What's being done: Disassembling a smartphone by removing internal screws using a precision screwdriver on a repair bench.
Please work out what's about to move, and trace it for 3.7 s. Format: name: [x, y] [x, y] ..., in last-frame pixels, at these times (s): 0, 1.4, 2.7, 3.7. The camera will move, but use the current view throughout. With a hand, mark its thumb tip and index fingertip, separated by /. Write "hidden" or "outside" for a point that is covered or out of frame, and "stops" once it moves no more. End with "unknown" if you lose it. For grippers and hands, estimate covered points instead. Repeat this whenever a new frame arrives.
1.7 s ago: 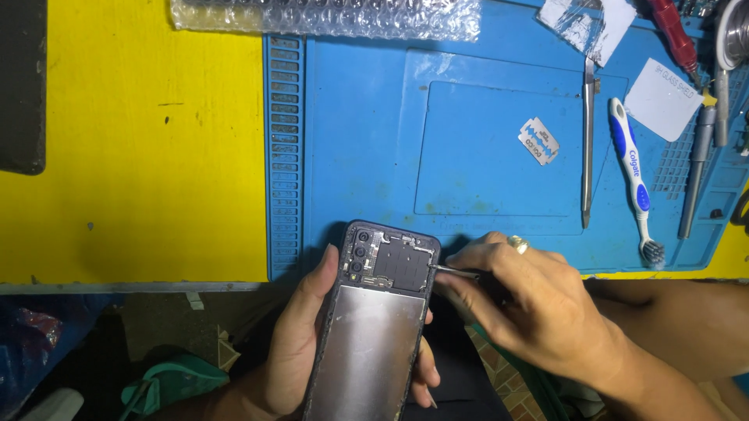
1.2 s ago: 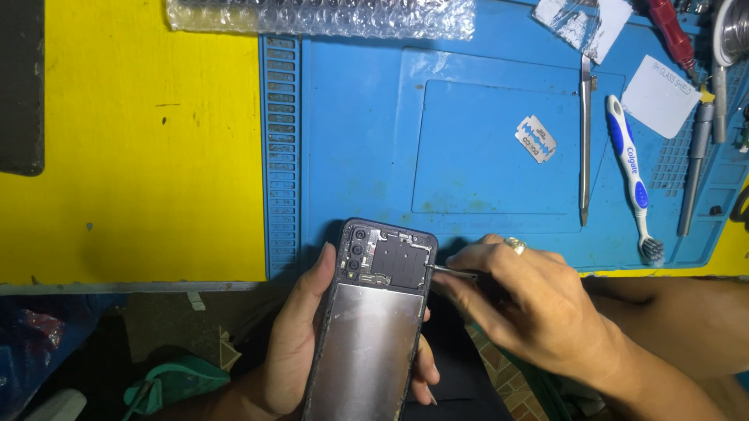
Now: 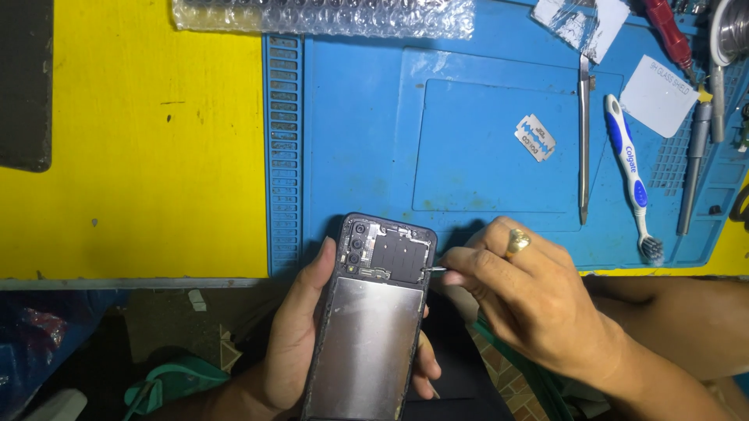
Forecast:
smartphone with exposed internals: [369, 318] [374, 323] [373, 326] [378, 332]
thin metal precision tool: [440, 269] [439, 277] [439, 285] [443, 300]
left hand: [322, 245]/[432, 322] [328, 243]/[429, 305] [326, 244]/[428, 308] [334, 256]/[430, 287]
right hand: [449, 270]/[449, 265] [450, 284]/[446, 270] [449, 297]/[448, 281] [459, 305]/[450, 292]

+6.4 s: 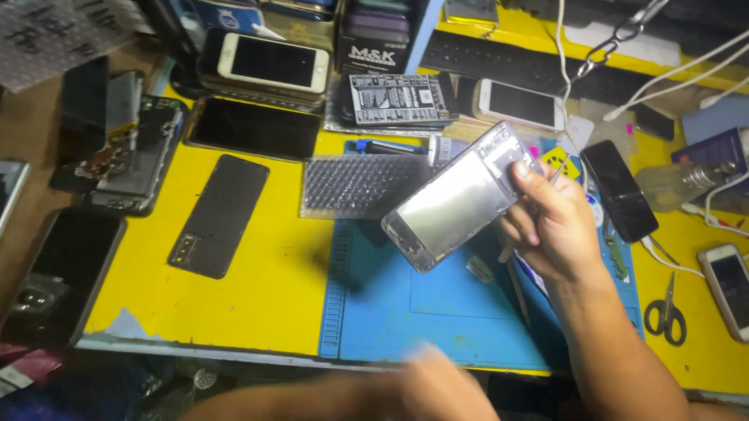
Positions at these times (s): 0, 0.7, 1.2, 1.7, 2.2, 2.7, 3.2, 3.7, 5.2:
smartphone with exposed internals: [460, 196] [353, 145] [336, 163] [338, 152] [382, 163] [406, 206] [404, 216] [407, 227] [403, 223]
thin metal precision tool: [557, 172] [469, 197] [419, 211] [424, 226] [453, 217] [477, 213] [460, 208] [457, 220] [456, 218]
left hand: [363, 299]/[377, 307] [323, 139]/[401, 126] [345, 185]/[384, 155] [314, 161]/[378, 139] [333, 136]/[421, 144] [379, 164]/[446, 219] [389, 171]/[448, 222] [397, 172]/[452, 233] [386, 185]/[440, 229]
right hand: [518, 168]/[517, 187] [451, 222]/[454, 184] [421, 229]/[424, 206] [427, 236]/[427, 219] [463, 216]/[463, 206] [486, 213]/[488, 206] [485, 220]/[471, 202] [463, 234]/[463, 221] [470, 227]/[468, 213]

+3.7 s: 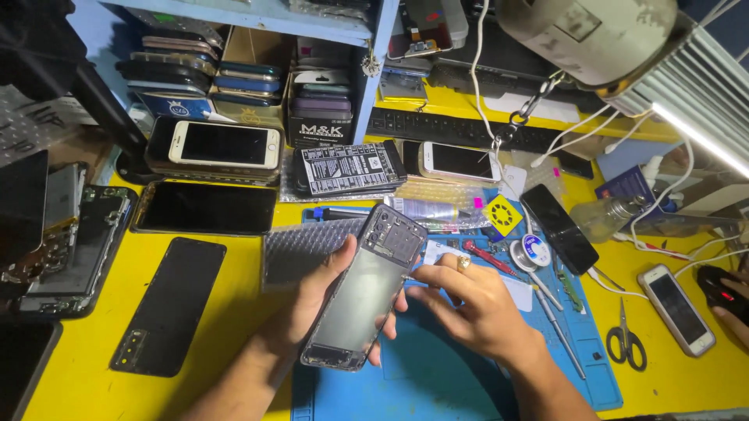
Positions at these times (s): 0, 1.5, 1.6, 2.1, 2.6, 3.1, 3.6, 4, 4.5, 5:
smartphone with exposed internals: [363, 290] [359, 286] [361, 286] [358, 287] [360, 290] [359, 285] [357, 283] [358, 294] [375, 330] [367, 239]
thin metal precision tool: [410, 277] [410, 274] [409, 274] [400, 281] [404, 289] [408, 283] [395, 280] [401, 290] [453, 289] [461, 265]
left hand: [347, 238]/[407, 290] [339, 251]/[397, 287] [339, 253]/[394, 289] [342, 252]/[393, 290] [344, 253]/[397, 292] [337, 244]/[395, 280] [338, 242]/[392, 283] [335, 248]/[390, 298] [366, 273]/[418, 341] [300, 258]/[374, 249]
right hand: [417, 289]/[415, 277] [424, 281]/[420, 268] [425, 280]/[418, 269] [439, 276]/[408, 270] [415, 293]/[408, 282] [419, 284]/[410, 273] [418, 282]/[404, 273] [413, 291]/[402, 280] [447, 274]/[427, 273] [428, 281]/[430, 271]

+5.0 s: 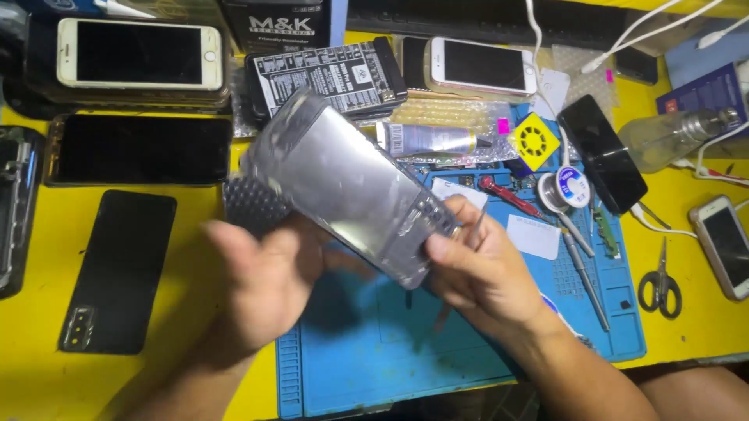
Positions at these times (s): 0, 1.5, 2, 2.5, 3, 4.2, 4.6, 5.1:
smartphone with exposed internals: [349, 189] [345, 249] [340, 243] [314, 221] [306, 215] [329, 230] [346, 251] [347, 255]
thin metal precision tool: [479, 225] [356, 337] [371, 335] [368, 308] [366, 305] [427, 256] [415, 249] [394, 252]
left hand: [241, 235]/[358, 206] [326, 195]/[386, 240] [313, 191]/[382, 226] [267, 177]/[355, 197] [257, 176]/[347, 188] [278, 190]/[371, 203] [307, 209]/[382, 227] [318, 218]/[380, 231]
right hand: [432, 247]/[435, 229] [356, 337]/[367, 322] [371, 340]/[379, 322] [381, 301]/[374, 301] [378, 305]/[367, 299] [422, 260]/[414, 255] [420, 253]/[419, 237] [438, 247]/[403, 242]

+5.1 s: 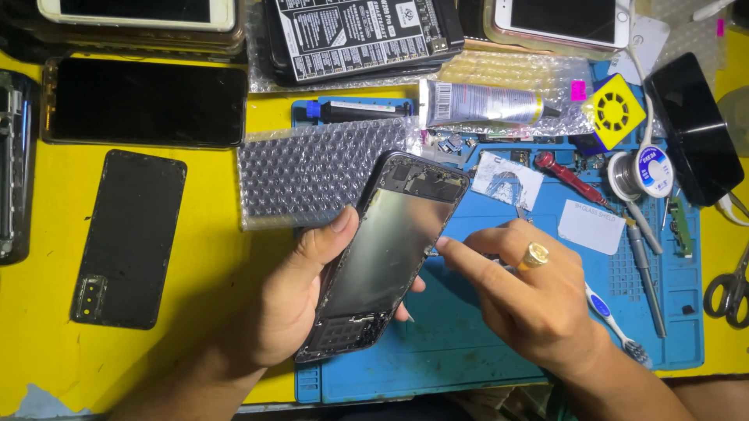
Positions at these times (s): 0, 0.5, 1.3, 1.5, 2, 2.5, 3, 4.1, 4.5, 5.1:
thin metal precision tool: [434, 253] [429, 260] [427, 264] [435, 243] [429, 247] [430, 252] [432, 257] [427, 262] [423, 266] [422, 267]
left hand: [349, 213]/[420, 228] [343, 205]/[419, 233] [330, 200]/[419, 216] [330, 202]/[417, 213] [339, 210]/[421, 235] [394, 247]/[423, 238] [392, 247]/[409, 240] [384, 235]/[420, 237] [383, 240]/[411, 250] [383, 244]/[406, 251]
right hand: [489, 251]/[446, 241] [453, 265]/[439, 246] [450, 267]/[430, 253] [449, 258]/[447, 238] [475, 255]/[439, 244] [455, 260]/[430, 250] [445, 261]/[427, 261] [441, 266]/[429, 270] [430, 276]/[426, 265] [434, 274]/[424, 263]

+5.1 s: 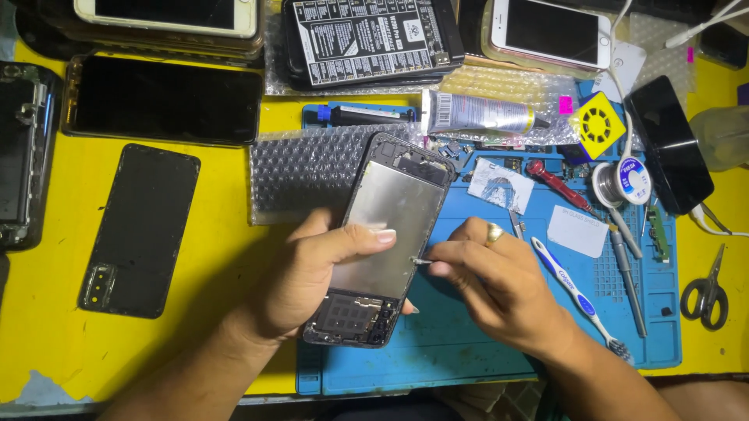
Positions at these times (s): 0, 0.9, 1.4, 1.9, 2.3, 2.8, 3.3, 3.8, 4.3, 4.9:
smartphone with exposed internals: [379, 241] [375, 237] [376, 237] [379, 244] [377, 241] [374, 236] [370, 238] [372, 227] [375, 230] [380, 237]
thin metal precision tool: [425, 262] [418, 274] [418, 259] [414, 266] [414, 264] [419, 261] [421, 261] [429, 256] [410, 264] [408, 259]
left hand: [391, 236]/[411, 245] [387, 231]/[406, 246] [388, 238]/[396, 234] [392, 244]/[393, 239] [390, 239]/[392, 235] [386, 227]/[405, 242] [380, 222]/[408, 234] [383, 222]/[399, 236] [384, 233]/[404, 242] [393, 242]/[405, 259]
right hand: [435, 268]/[426, 258] [429, 275]/[423, 264] [438, 264]/[429, 249] [461, 260]/[425, 254] [438, 262]/[419, 259] [436, 263]/[424, 254] [425, 274]/[428, 260] [438, 263]/[435, 248] [444, 260]/[420, 250] [450, 258]/[421, 252]

